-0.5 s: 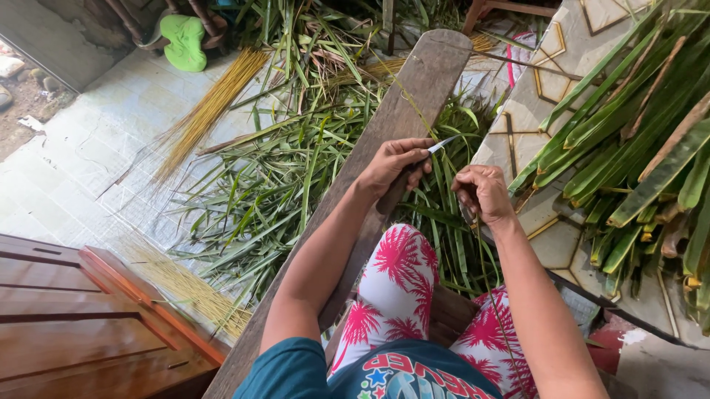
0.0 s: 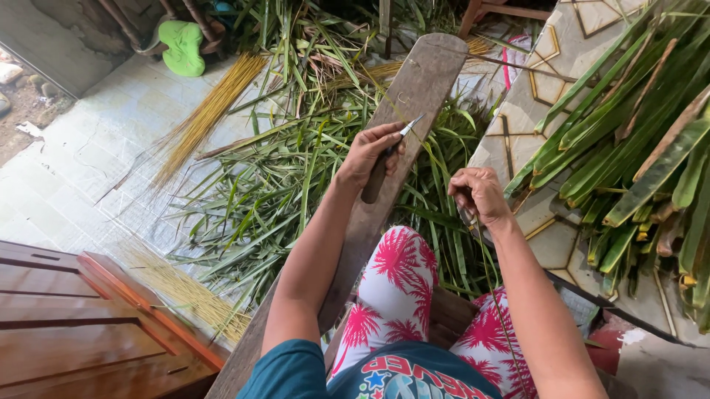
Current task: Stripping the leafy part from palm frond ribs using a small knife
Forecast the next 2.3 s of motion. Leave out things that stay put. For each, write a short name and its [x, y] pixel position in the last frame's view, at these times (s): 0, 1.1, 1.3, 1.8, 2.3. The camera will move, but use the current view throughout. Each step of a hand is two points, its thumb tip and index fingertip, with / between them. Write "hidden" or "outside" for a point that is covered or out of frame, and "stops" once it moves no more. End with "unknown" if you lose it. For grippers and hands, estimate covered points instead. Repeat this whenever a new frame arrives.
small knife with dark handle: [387, 155] [349, 148] [409, 176] [430, 190] [426, 187]
thin green palm frond rib: [475, 222] [474, 209] [472, 211] [460, 190] [458, 189]
left hand: [396, 136]/[402, 124] [350, 116]/[351, 105] [420, 151]/[424, 140] [444, 166]/[445, 157] [438, 166]/[440, 160]
right hand: [453, 177]/[452, 189] [459, 164]/[450, 168] [456, 162]/[449, 165] [451, 169]/[446, 172] [448, 172]/[442, 177]

